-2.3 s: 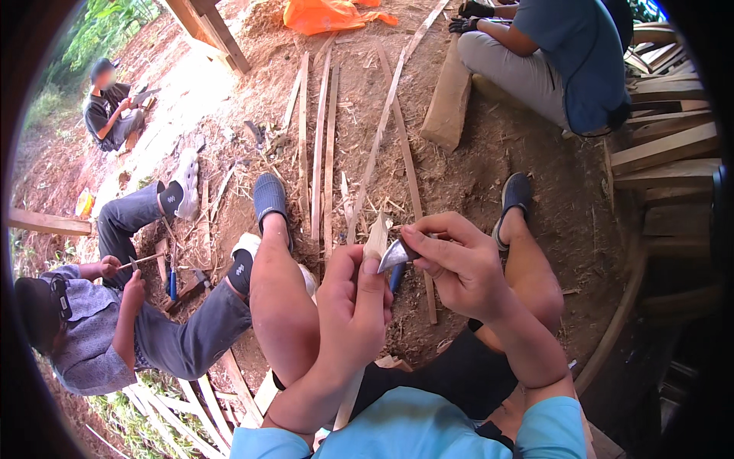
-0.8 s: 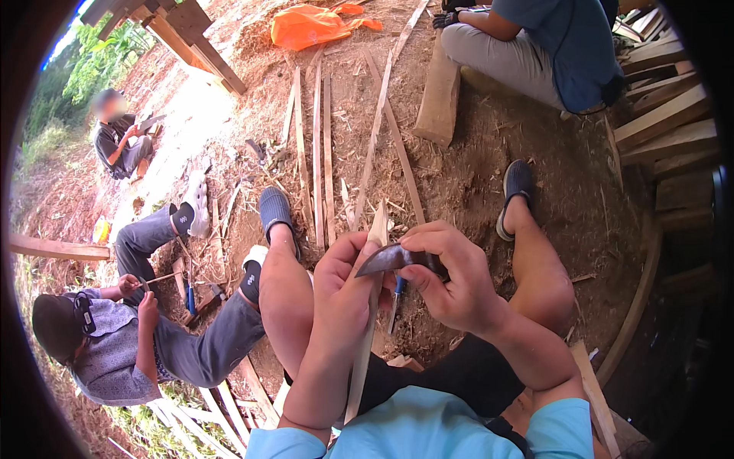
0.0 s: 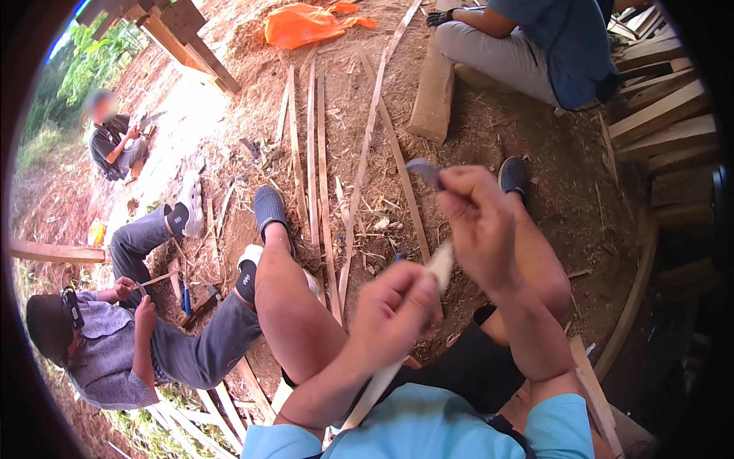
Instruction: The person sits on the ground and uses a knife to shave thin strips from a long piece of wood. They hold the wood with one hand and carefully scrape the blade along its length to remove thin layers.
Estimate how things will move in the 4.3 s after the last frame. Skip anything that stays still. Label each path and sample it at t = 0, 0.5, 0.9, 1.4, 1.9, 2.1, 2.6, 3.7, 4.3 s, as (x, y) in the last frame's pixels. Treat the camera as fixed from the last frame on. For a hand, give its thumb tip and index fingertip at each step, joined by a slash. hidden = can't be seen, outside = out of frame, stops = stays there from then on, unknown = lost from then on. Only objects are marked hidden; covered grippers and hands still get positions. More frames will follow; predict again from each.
curved-blade knife: (432, 174) (404, 242) (394, 245) (395, 242) (392, 244) (394, 248) (388, 245) (404, 234) (394, 238)
pointed pale wood strip: (401, 344) (348, 321) (355, 318) (355, 317) (356, 318) (359, 318) (355, 323) (356, 331) (364, 324)
left hand: (430, 283)/(439, 284) (350, 245)/(360, 243) (368, 262)/(364, 232) (387, 253)/(376, 235) (391, 257)/(377, 245) (393, 259)/(380, 240) (390, 252)/(372, 236) (397, 249)/(373, 216) (401, 246)/(379, 229)
right hand: (443, 191)/(446, 183) (415, 252)/(410, 233) (411, 256)/(401, 239) (414, 252)/(403, 235) (412, 252)/(404, 235) (408, 258)/(399, 236) (408, 255)/(397, 235) (416, 249)/(412, 229) (418, 251)/(406, 231)

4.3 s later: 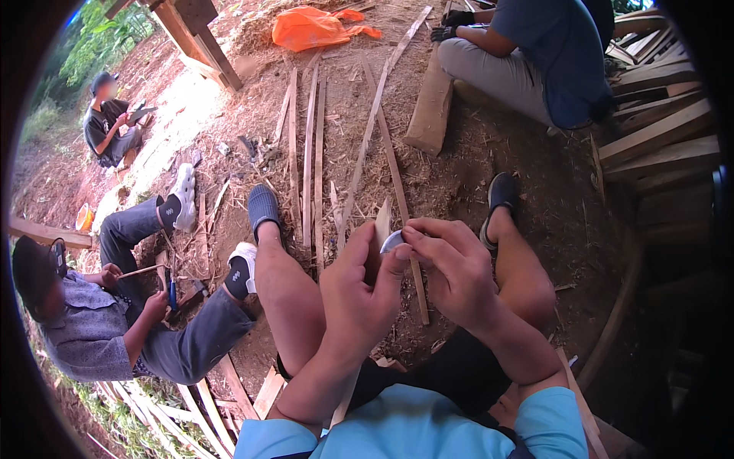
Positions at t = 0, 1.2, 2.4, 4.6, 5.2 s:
curved-blade knife: (398, 239) (398, 236) (449, 229) (376, 280) (386, 247)
pointed pale wood strip: (365, 319) (353, 322) (372, 327) (332, 329) (357, 337)
left hand: (405, 246)/(384, 229) (386, 266)/(360, 231) (377, 266)/(403, 257) (336, 284)/(346, 272) (390, 319)/(393, 306)
right hand: (419, 252)/(410, 232) (413, 246)/(405, 225) (458, 237)/(453, 217) (384, 289)/(380, 263) (409, 227)/(406, 207)

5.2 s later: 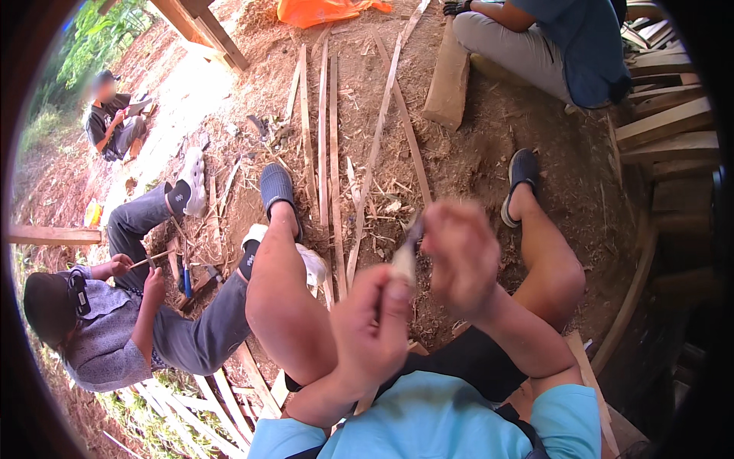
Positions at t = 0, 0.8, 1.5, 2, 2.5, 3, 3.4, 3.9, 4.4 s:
curved-blade knife: (417, 227) (384, 252) (384, 272) (385, 263) (402, 200) (391, 268) (380, 283) (434, 209) (416, 259)
pointed pale wood strip: (388, 326) (337, 342) (368, 336) (378, 334) (382, 341) (368, 351) (366, 342) (374, 340) (373, 350)
left hand: (423, 305)/(425, 290) (332, 277)/(351, 277) (353, 274)/(364, 275) (354, 275)/(366, 272) (393, 279)/(401, 279) (371, 278)/(374, 274) (366, 282)/(363, 272) (387, 283)/(390, 278) (393, 306)/(367, 272)
right hand: (442, 205)/(440, 182) (388, 273)/(373, 241) (401, 280)/(384, 259) (401, 273)/(388, 250) (419, 211)/(416, 188) (399, 274)/(392, 249) (395, 291)/(394, 277) (435, 226)/(441, 210) (421, 274)/(422, 251)

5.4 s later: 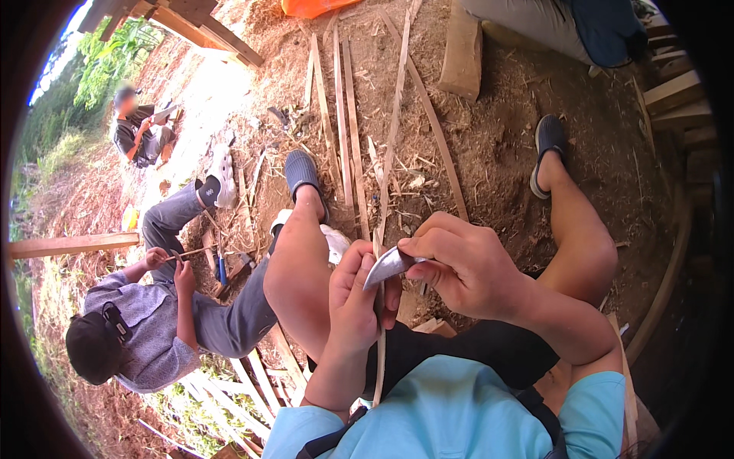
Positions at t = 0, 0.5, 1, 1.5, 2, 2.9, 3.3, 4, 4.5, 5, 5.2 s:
curved-blade knife: (397, 260) (457, 120) (398, 258) (399, 262) (454, 147) (380, 249) (386, 249) (390, 250) (392, 255) (390, 242) (400, 235)
pointed pale wood strip: (380, 321) (415, 352) (382, 326) (383, 322) (397, 331) (365, 314) (371, 307) (366, 299) (347, 312) (341, 303) (343, 302)
left hand: (362, 255)/(386, 257) (416, 277)/(432, 289) (376, 259)/(393, 259) (374, 249)/(395, 252) (407, 265)/(423, 269) (351, 259)/(364, 248) (360, 257)/(371, 248) (355, 260)/(371, 246) (313, 262)/(334, 228) (311, 261)/(323, 224) (316, 257)/(336, 243)
right hand: (411, 272)/(408, 251) (445, 164)/(451, 147) (413, 269)/(411, 251) (415, 272)/(412, 255) (458, 173)/(457, 155) (399, 263)/(382, 230) (399, 265)/(386, 229) (400, 268)/(387, 227) (404, 276)/(396, 209) (409, 262)/(407, 204) (416, 259)/(416, 198)

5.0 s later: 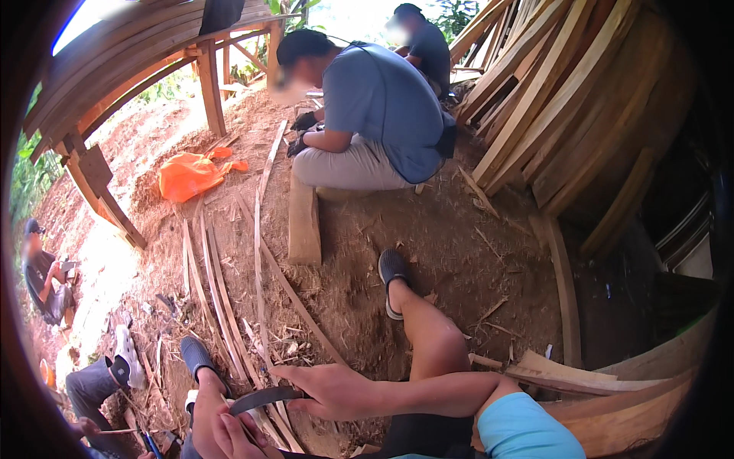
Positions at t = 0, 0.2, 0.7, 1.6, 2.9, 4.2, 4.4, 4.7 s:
curved-blade knife: (273, 395) (276, 389) (264, 395) (265, 400) (274, 393) (293, 352) (272, 348) (250, 353)
pointed pale wood strip: (255, 439) (256, 439) (257, 441) (261, 443) (270, 447) (279, 442) (268, 429) (269, 435)
left hand: (224, 414)/(224, 391) (226, 413)/(237, 402) (236, 415)/(245, 411) (255, 416)/(242, 396) (253, 415)/(254, 400) (257, 404)/(272, 407) (234, 365)/(251, 369) (237, 364)/(248, 367)
right hand: (291, 405)/(275, 368) (293, 400)/(277, 363) (298, 407)/(270, 384) (299, 406)/(268, 387) (310, 397)/(281, 377) (315, 368)/(301, 335) (294, 366)/(276, 331) (277, 370)/(258, 335)

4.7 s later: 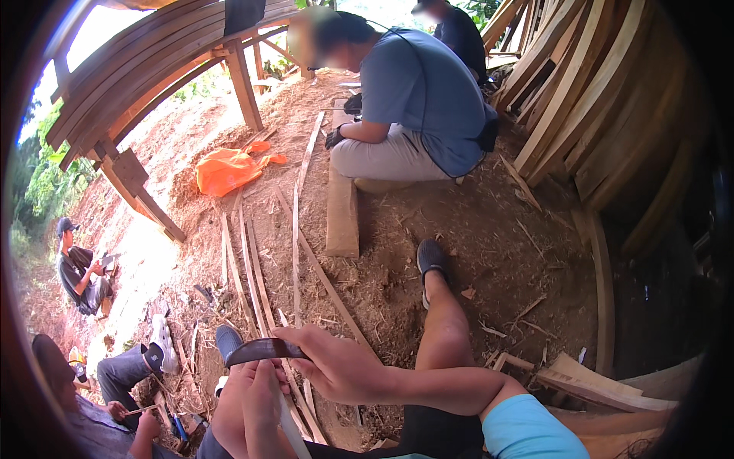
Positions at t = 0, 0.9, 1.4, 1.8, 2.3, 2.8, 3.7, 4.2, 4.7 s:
curved-blade knife: (272, 348) (289, 364) (288, 371) (266, 358) (271, 343) (296, 350) (297, 376) (301, 366) (298, 383)
pointed pale wood strip: (287, 425) (293, 419) (301, 423) (297, 418) (292, 413) (290, 422) (290, 413) (296, 422) (300, 432)
left hand: (264, 355)/(274, 358) (279, 377)/(288, 378) (292, 384)/(300, 378) (286, 384)/(294, 384) (286, 394)/(293, 389) (288, 389)/(300, 382) (289, 401)/(294, 386) (292, 399)/(297, 380) (293, 404)/(295, 386)
right hand: (297, 364)/(281, 331) (305, 377)/(289, 347) (298, 381)/(283, 354) (283, 368)/(261, 339) (290, 356)/(275, 326) (311, 359)/(291, 327) (313, 383)/(292, 358) (319, 372)/(299, 347) (321, 387)/(294, 363)

